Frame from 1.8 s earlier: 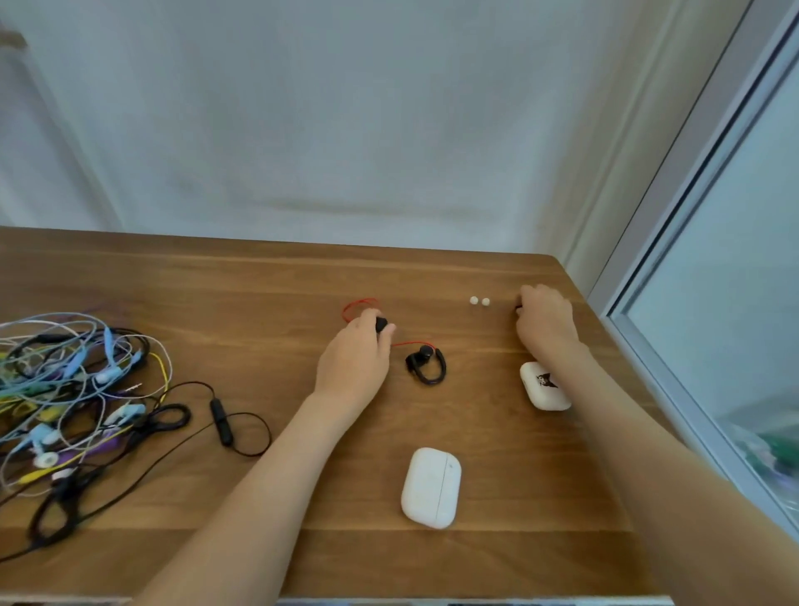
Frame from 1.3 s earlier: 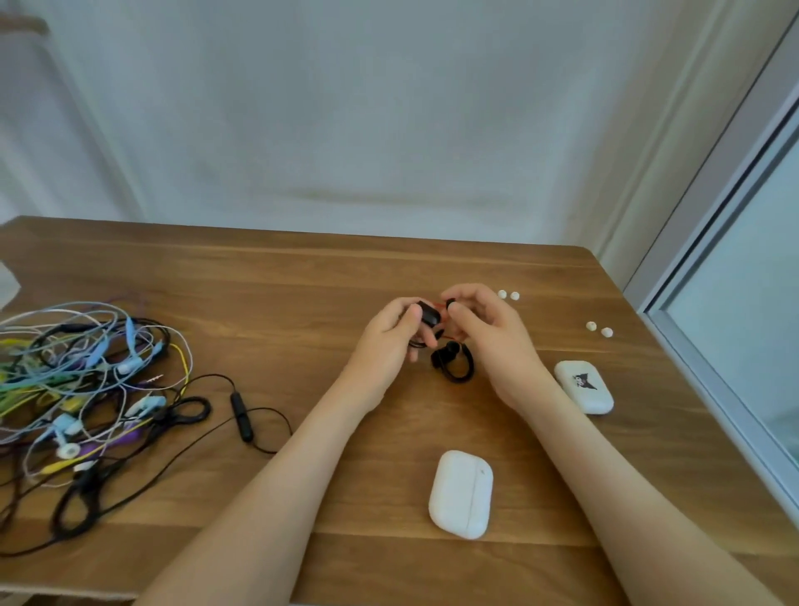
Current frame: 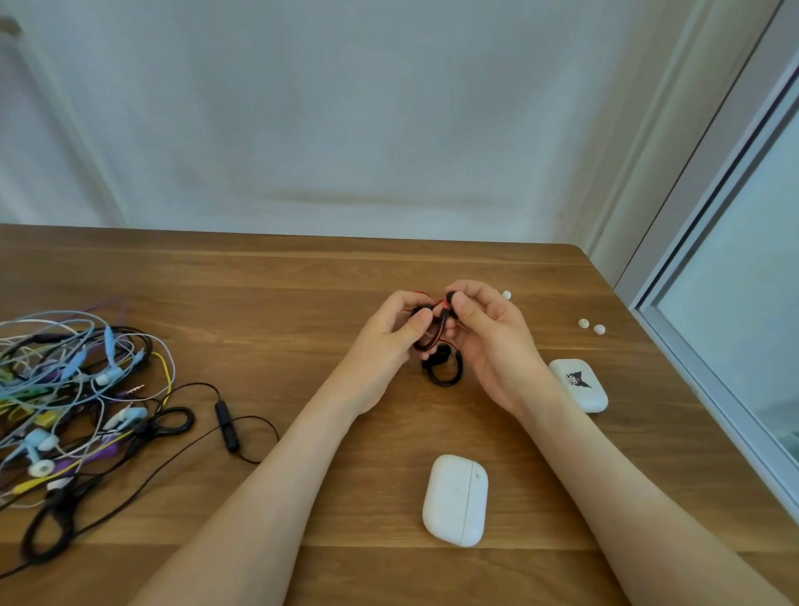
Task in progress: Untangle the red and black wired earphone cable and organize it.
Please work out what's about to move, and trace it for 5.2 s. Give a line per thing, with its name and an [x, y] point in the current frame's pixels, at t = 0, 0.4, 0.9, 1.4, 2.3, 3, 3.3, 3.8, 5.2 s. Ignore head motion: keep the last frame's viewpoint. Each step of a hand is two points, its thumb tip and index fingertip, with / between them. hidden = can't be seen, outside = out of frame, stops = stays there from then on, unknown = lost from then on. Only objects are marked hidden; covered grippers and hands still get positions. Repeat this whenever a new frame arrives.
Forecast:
black ear tip: [451, 297] [439, 308] [438, 315] [436, 322] [440, 320] [441, 320] [440, 322] [441, 324] hidden
left hand: [428, 311]/[439, 309] [415, 297]/[409, 303] [433, 320]/[438, 316] [423, 299]/[431, 328] [432, 319]/[446, 322] [430, 322]/[442, 328] [433, 326]/[444, 329] [433, 323]/[443, 337] [433, 325]/[440, 342]
right hand: [452, 297]/[446, 290] [440, 310]/[436, 303] [444, 311]/[439, 309] [444, 321]/[420, 310] [445, 317]/[435, 315] [444, 317]/[436, 325] [444, 318]/[438, 326] [445, 322]/[439, 320] [443, 327]/[440, 323]

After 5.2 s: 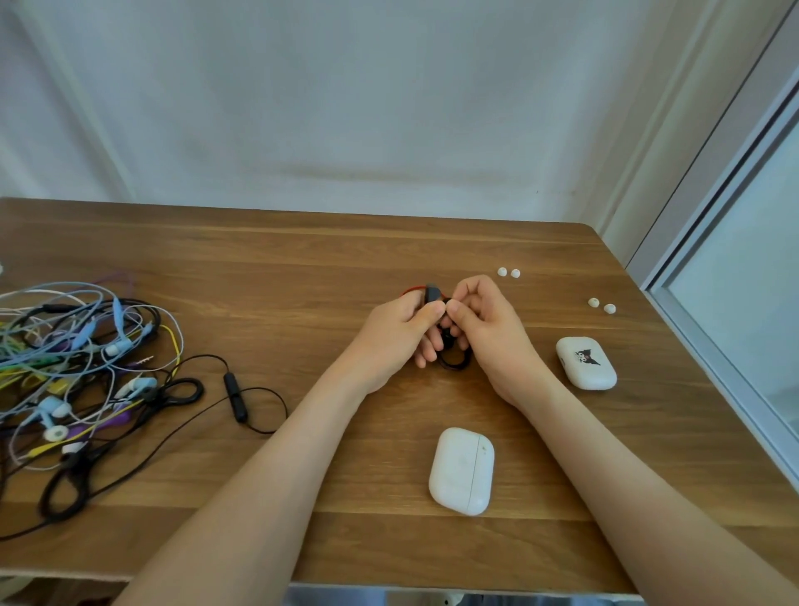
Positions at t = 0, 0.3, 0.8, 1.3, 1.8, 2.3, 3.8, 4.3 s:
red and black ear-hook earphones: [441, 324] [440, 318] [435, 315] [432, 310] [434, 314] [434, 313] [424, 317] [407, 295]
black ear tip: hidden [446, 299] hidden hidden hidden hidden [419, 279] [381, 272]
left hand: [441, 300]/[448, 318] [431, 301]/[446, 311] [423, 305]/[436, 284] [446, 298]/[443, 299] [426, 298]/[438, 305] [426, 297]/[438, 308] [404, 269]/[421, 291] [387, 270]/[382, 293]
right hand: [451, 303]/[449, 299] [454, 294]/[446, 292] [440, 304]/[443, 303] [438, 304]/[437, 301] [439, 303]/[433, 301] [441, 302]/[441, 297] [431, 320]/[423, 321] [454, 302]/[448, 300]

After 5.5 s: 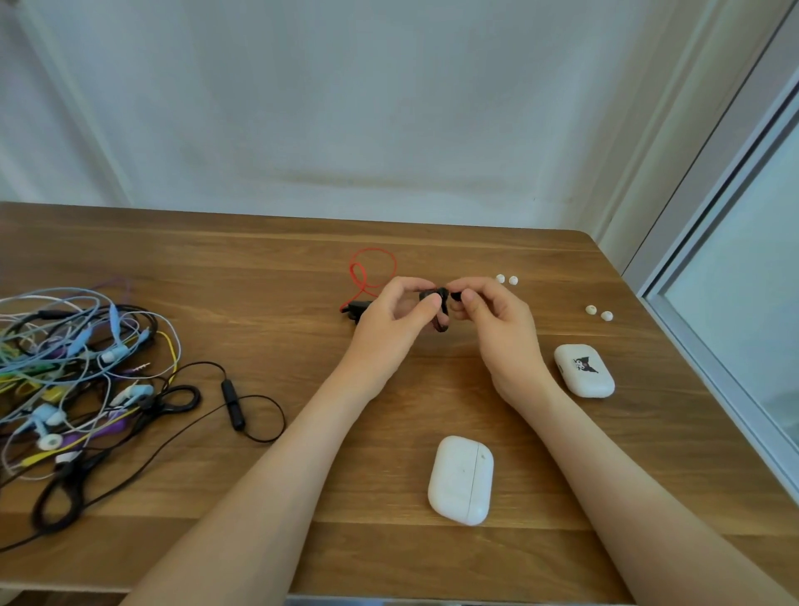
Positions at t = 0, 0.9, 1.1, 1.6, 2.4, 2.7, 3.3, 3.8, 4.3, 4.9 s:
black ear tip: [456, 296] [452, 297] [456, 300] [467, 298] [447, 309] [444, 310] [445, 301] [441, 308] [439, 303] hidden
left hand: [437, 296]/[438, 284] [446, 311]/[446, 289] [450, 315]/[449, 292] [446, 304]/[442, 289] [447, 321]/[430, 311] [447, 321]/[428, 312] [430, 303]/[439, 291] [423, 306]/[443, 300] [415, 297]/[441, 293] [437, 305]/[437, 301]
right hand: [465, 294]/[448, 288] [459, 297]/[452, 296] [462, 300]/[451, 304] [468, 297]/[458, 301] [456, 304]/[446, 308] [453, 307]/[444, 309] [450, 303]/[442, 298] [446, 307]/[440, 303] [436, 314]/[433, 293] [428, 328]/[424, 298]

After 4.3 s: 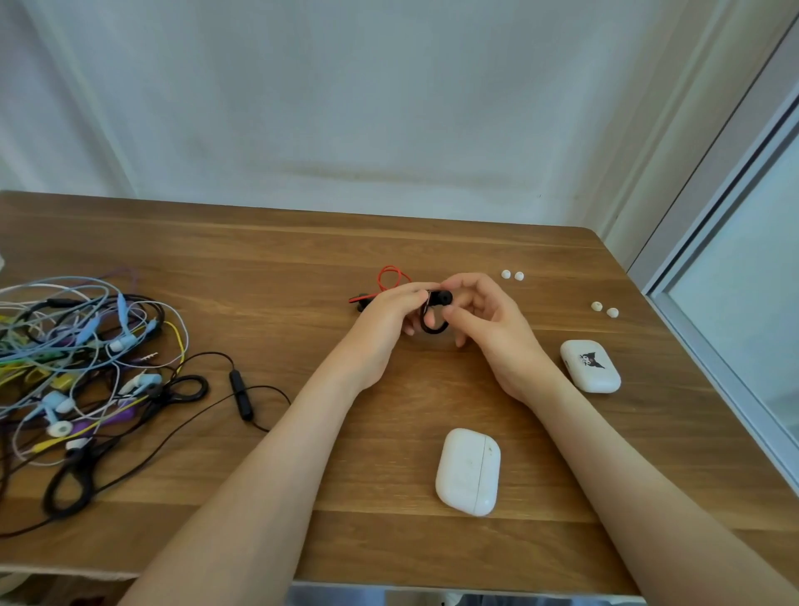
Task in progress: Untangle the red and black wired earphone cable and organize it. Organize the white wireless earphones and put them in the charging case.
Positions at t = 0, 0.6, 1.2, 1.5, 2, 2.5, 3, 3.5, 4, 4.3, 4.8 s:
red and black ear-hook earphones: [407, 297] [394, 297] [274, 309] [249, 301] [283, 338] stops
plain white charging case: [468, 471] [468, 471] [468, 471] [468, 471] [468, 463] [449, 354] [440, 309] [431, 308] [423, 313] [404, 314] [389, 307]
white wireless earbud: hidden hidden hidden hidden hidden hidden [455, 290] [445, 284] [456, 296] [445, 310] [436, 304]
white wireless earbud: hidden hidden hidden hidden hidden hidden [455, 326] [454, 327] [453, 329] [448, 344] [433, 361]
left hand: [422, 291]/[448, 288] [445, 299]/[444, 295] [258, 332]/[258, 316] [256, 324]/[245, 304] [433, 331]/[418, 331] [450, 337]/[445, 352] [419, 301]/[438, 308] [424, 306]/[429, 300] [415, 301]/[407, 300] [390, 302]/[386, 276] [435, 294]/[437, 293]
right hand: [444, 308]/[441, 286] [435, 321]/[431, 292] [388, 340]/[378, 329] [389, 339]/[382, 333] [445, 495]/[433, 400] [457, 352]/[458, 334] [450, 292]/[438, 300] [438, 304]/[436, 282] [462, 297]/[458, 299] [448, 309]/[445, 310] [456, 311]/[452, 268]

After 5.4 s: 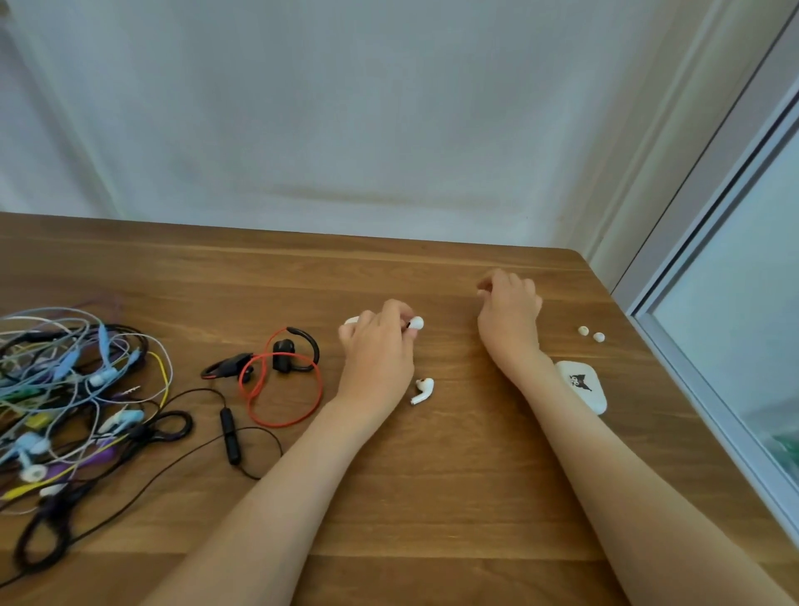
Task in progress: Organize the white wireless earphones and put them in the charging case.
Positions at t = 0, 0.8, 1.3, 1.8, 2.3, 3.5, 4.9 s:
white wireless earbud: [423, 390] [423, 390] [423, 390] [423, 390] [423, 390] [423, 390] [437, 310]
white ear tip: [473, 305] [436, 317] [433, 323] [432, 323] [431, 320] [427, 325] hidden
left hand: [407, 319]/[412, 313] [419, 320]/[434, 314] [414, 322]/[429, 316] [413, 324]/[425, 319] [411, 319]/[420, 319] [412, 318]/[419, 323] [405, 307]/[424, 318]
right hand: [493, 293]/[480, 284] [438, 317]/[430, 321] [432, 319]/[424, 332] [434, 320]/[427, 329] [431, 321]/[428, 326] [430, 327]/[432, 322] [434, 314]/[435, 303]

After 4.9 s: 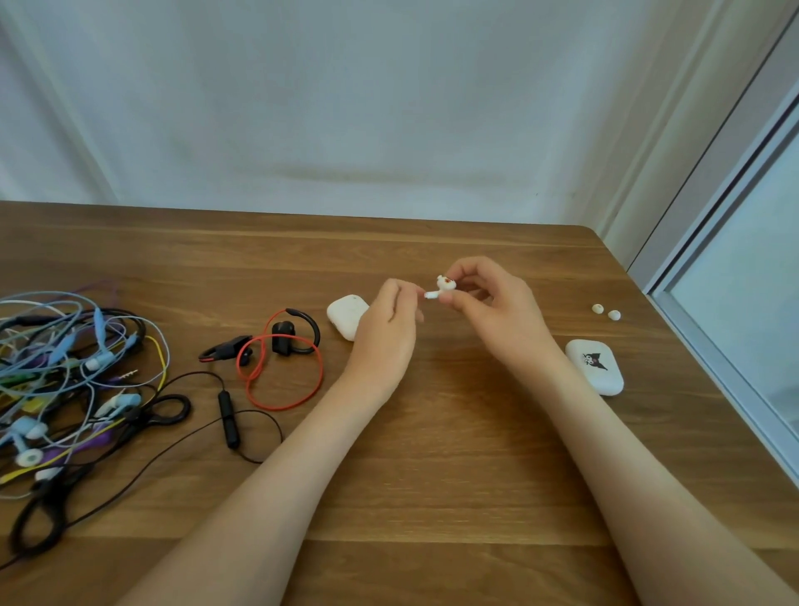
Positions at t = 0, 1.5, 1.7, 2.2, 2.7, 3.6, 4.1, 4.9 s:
white wireless earbud: [442, 287] [432, 310] stops
left hand: [409, 285]/[428, 296] [430, 308]/[440, 305] [428, 307]/[439, 302] [426, 307]/[439, 304] [423, 310]/[430, 306] [426, 304]/[427, 301] stops
right hand: [439, 292]/[440, 280] [444, 296]/[436, 301] [442, 293]/[431, 303] [440, 299]/[430, 312] [437, 304]/[431, 309] [443, 296]/[433, 304] [443, 297]/[436, 314] [440, 300]/[436, 303]

